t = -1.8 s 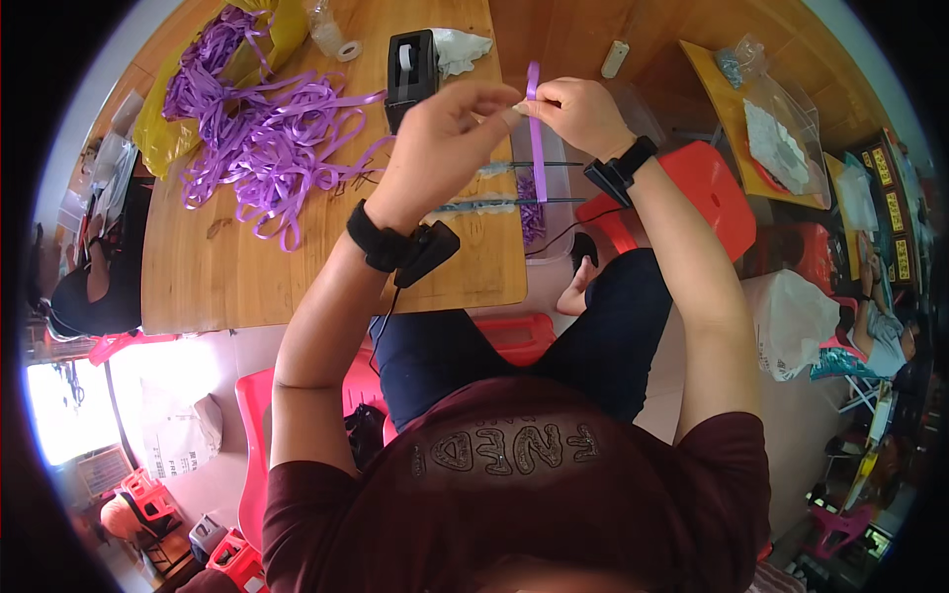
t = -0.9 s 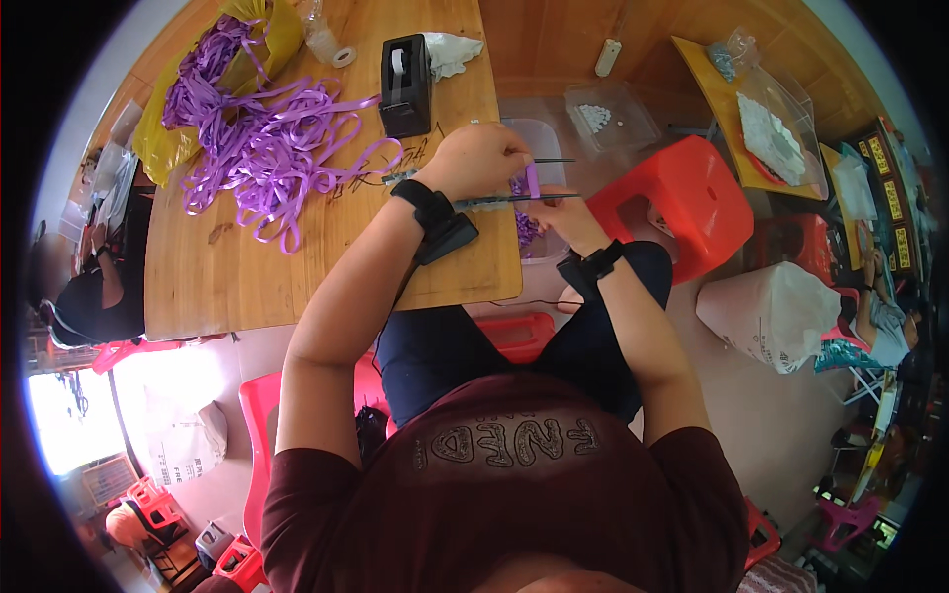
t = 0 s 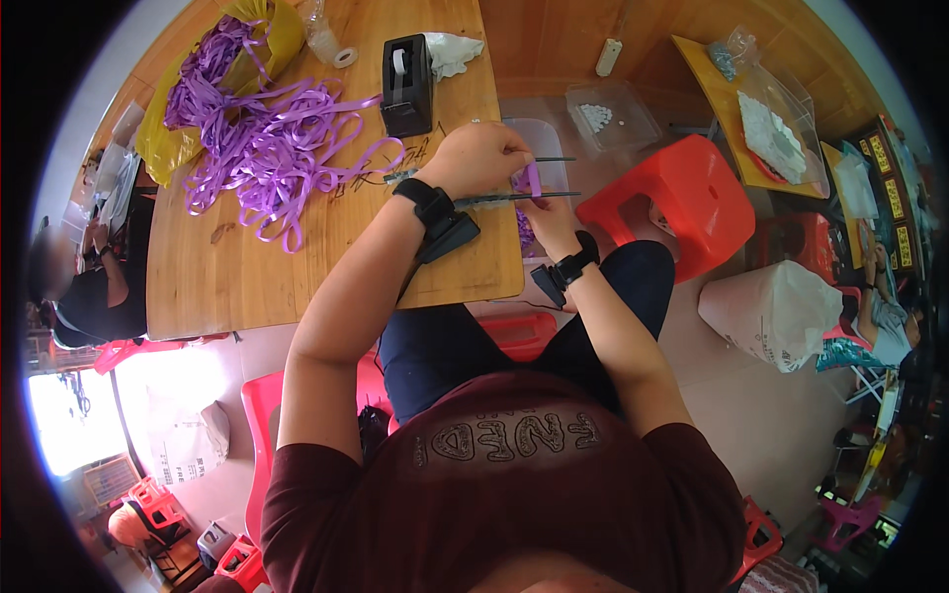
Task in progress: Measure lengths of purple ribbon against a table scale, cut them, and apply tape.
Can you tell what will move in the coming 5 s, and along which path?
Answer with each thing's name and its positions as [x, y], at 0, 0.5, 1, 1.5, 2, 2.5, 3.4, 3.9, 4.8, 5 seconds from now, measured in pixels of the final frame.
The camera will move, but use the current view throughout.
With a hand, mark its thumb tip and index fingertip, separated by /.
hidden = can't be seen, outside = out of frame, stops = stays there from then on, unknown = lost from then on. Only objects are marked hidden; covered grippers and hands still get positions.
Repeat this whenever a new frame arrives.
purple ribbon strip: [534, 178] [531, 206] [541, 224] [535, 150] [531, 156] [533, 165] [535, 179] [534, 177] hidden hidden
small piece of clear tape: hidden hidden hidden hidden hidden hidden hidden hidden [395, 66] [403, 107]
left hand: [526, 159]/[519, 155] [527, 159]/[521, 156] [526, 155]/[520, 155] [505, 128]/[509, 136] [514, 132]/[515, 137] [526, 152]/[524, 150] [528, 175]/[522, 180] [532, 191]/[529, 211] [538, 210]/[531, 228] [540, 205]/[527, 232]
right hand: [515, 201]/[514, 196] [525, 282]/[536, 282] [554, 315]/[547, 296] [533, 120]/[526, 101] [523, 131]/[517, 121] [529, 137]/[523, 133] [533, 202]/[529, 211] [539, 208]/[542, 218] [399, 71]/[410, 78] [406, 110]/[417, 120]

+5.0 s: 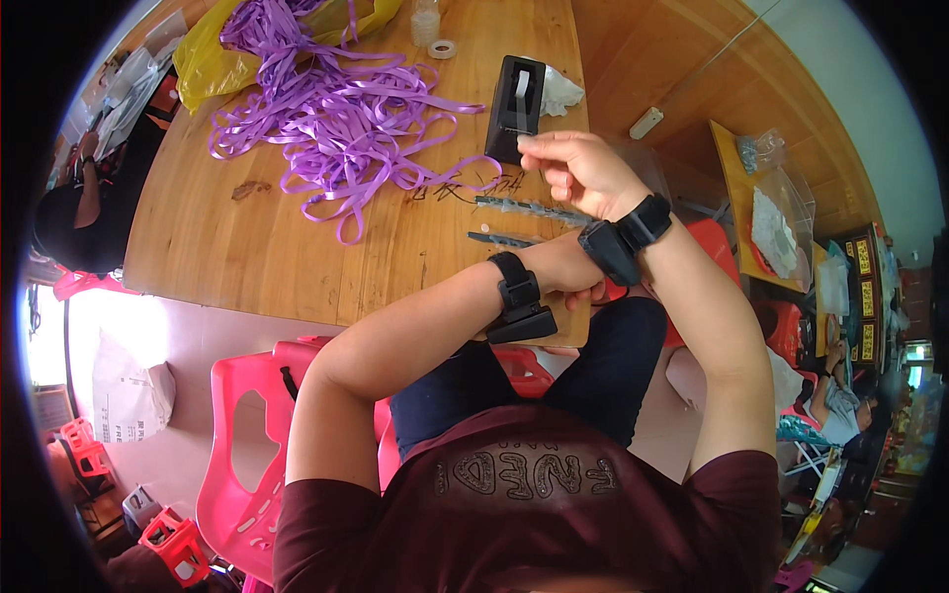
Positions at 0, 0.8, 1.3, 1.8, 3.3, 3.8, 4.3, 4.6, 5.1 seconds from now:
small piece of clear tape: [522, 133] [615, 233] [607, 234] hidden hidden hidden hidden hidden hidden
left hand: [613, 270]/[598, 292] [608, 271]/[601, 276] [606, 272]/[602, 274] [606, 270]/[601, 277] [608, 271]/[602, 280] [606, 273]/[606, 266] [608, 275]/[604, 272] [604, 274]/[597, 277] [604, 276]/[598, 277]
right hand: [525, 139]/[529, 152] [621, 238]/[627, 236] [615, 245]/[635, 239] [613, 242]/[611, 243] [613, 238]/[589, 236] [628, 228]/[596, 234] [634, 237]/[610, 250] [614, 246]/[626, 254] [612, 231]/[620, 235]

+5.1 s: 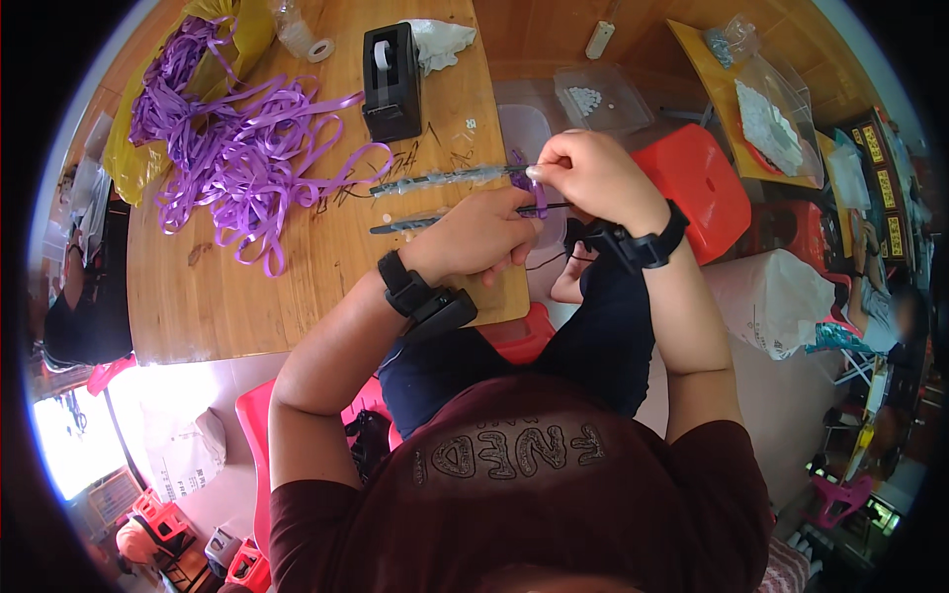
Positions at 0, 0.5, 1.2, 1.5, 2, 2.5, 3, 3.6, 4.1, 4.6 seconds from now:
purple ribbon strip: [538, 194] [538, 191] [536, 190] [535, 188] [599, 185] hidden hidden hidden hidden hidden
purple ribbon strip: hidden hidden hidden hidden hidden [373, 168] [453, 267] [400, 286] [513, 274] [532, 227]
left hand: [534, 229]/[535, 229] [536, 229]/[536, 231] [537, 227]/[541, 219] [539, 225]/[539, 227] [493, 219]/[507, 200] [371, 196]/[368, 180] [386, 250]/[378, 224] [115, 175]/[123, 158] [507, 241]/[509, 188] [248, 201]/[248, 181]
right hand: [538, 173]/[552, 173] [547, 180]/[556, 184] [548, 170]/[524, 174] [534, 176]/[503, 184] [615, 169]/[600, 178] [586, 187]/[599, 160] [492, 282]/[483, 246] [474, 283]/[457, 261] [439, 281]/[435, 226] [596, 188]/[567, 211]

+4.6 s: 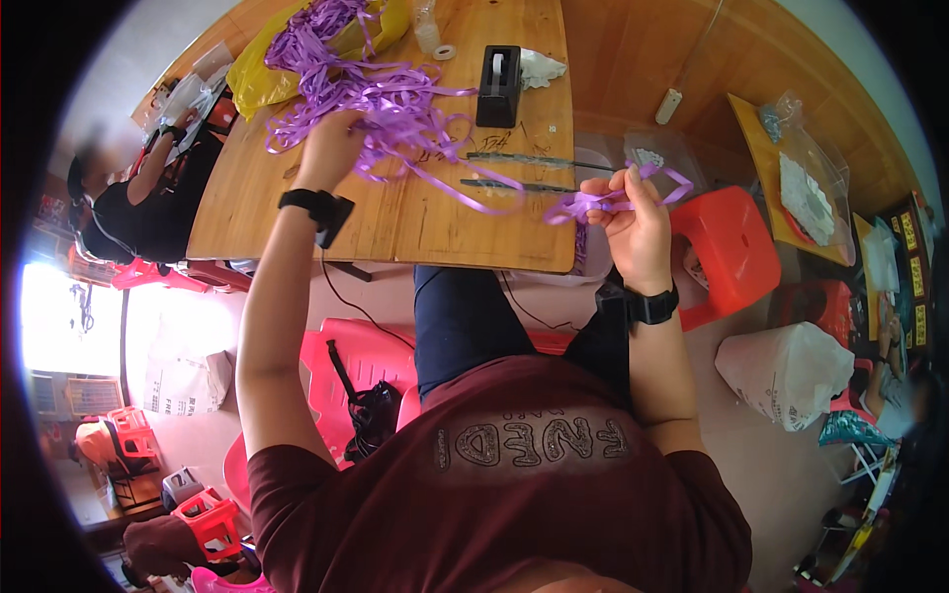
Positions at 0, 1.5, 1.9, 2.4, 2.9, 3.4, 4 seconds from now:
purple ribbon strip: [586, 203] [544, 192] [526, 191] [525, 204] [576, 160] [596, 213] [640, 190]
left hand: [367, 135]/[371, 122] [443, 153]/[431, 142] [423, 99]/[426, 104] [357, 58]/[363, 50] [587, 225]/[593, 211] [641, 241]/[642, 277] [624, 294]/[631, 277]
right hand: [635, 172]/[613, 186] [587, 184]/[566, 188] [580, 201]/[567, 196] [587, 214]/[575, 209] [633, 214]/[619, 187] [667, 231]/[665, 202] [646, 187]/[639, 170]

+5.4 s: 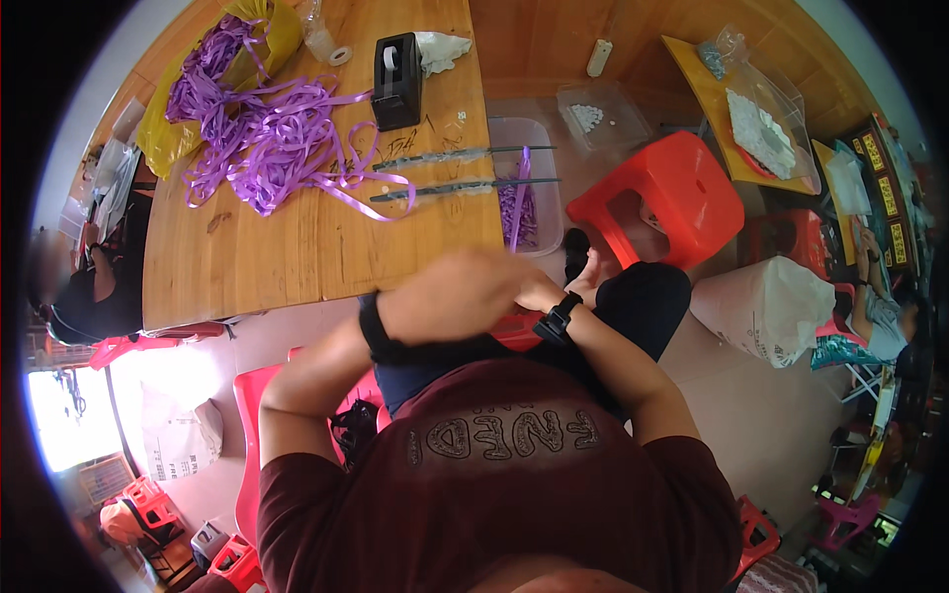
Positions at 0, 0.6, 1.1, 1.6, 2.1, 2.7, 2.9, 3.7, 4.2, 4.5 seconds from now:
purple ribbon strip: [519, 200] [506, 230] [514, 248] [507, 243] [512, 247] [521, 249] [515, 249] [523, 271] stops
left hand: [516, 283]/[531, 264] [485, 298]/[479, 295] [505, 297]/[506, 288] [516, 306]/[515, 308] [531, 318]/[520, 325] [531, 333]/[517, 335] [527, 330]/[512, 343] [529, 373]/[530, 371] [541, 371]/[546, 389] [541, 379]/[542, 395]
right hand: [499, 293]/[508, 300] [494, 305]/[500, 315] [506, 316]/[517, 324] [516, 314]/[514, 312] [509, 203]/[499, 199] [515, 209]/[517, 195] [510, 197]/[509, 191] [526, 191]/[521, 195] [516, 202]/[518, 210] [508, 201]/[509, 210]

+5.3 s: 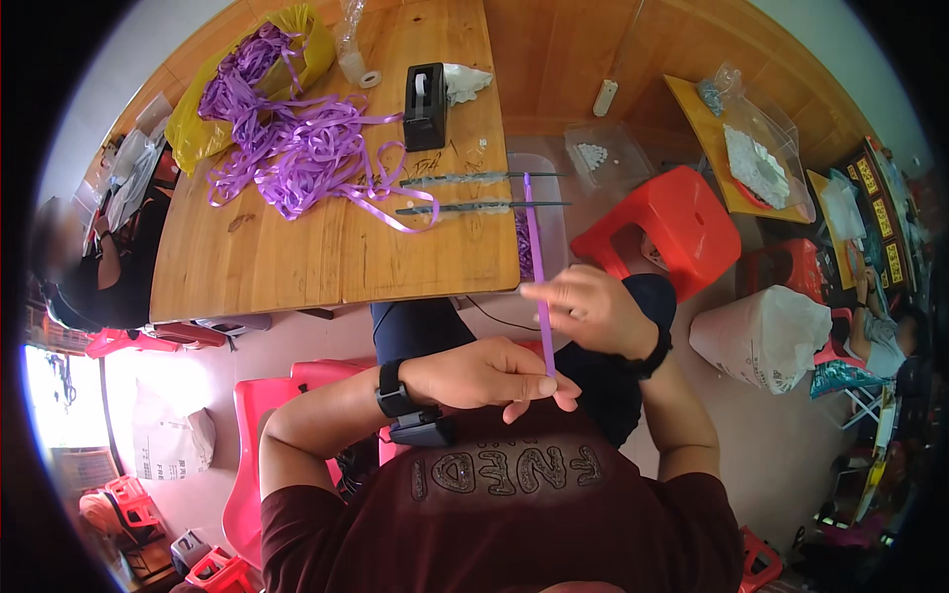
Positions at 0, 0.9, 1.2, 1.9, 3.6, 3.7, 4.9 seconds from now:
purple ribbon strip: [538, 274] [521, 178] [530, 204] [527, 227] [530, 199] [529, 200] [527, 193]
left hand: [552, 388]/[566, 402] [523, 173]/[525, 169] [523, 180]/[520, 178] [523, 180]/[517, 179] [525, 177]/[522, 178] [525, 177]/[522, 176] [529, 202]/[527, 220]
right hand: [549, 298]/[537, 276] [522, 147]/[521, 144] [539, 201]/[537, 206] [522, 290]/[532, 289] [548, 175]/[538, 171] [551, 180]/[540, 172] [536, 217]/[529, 225]

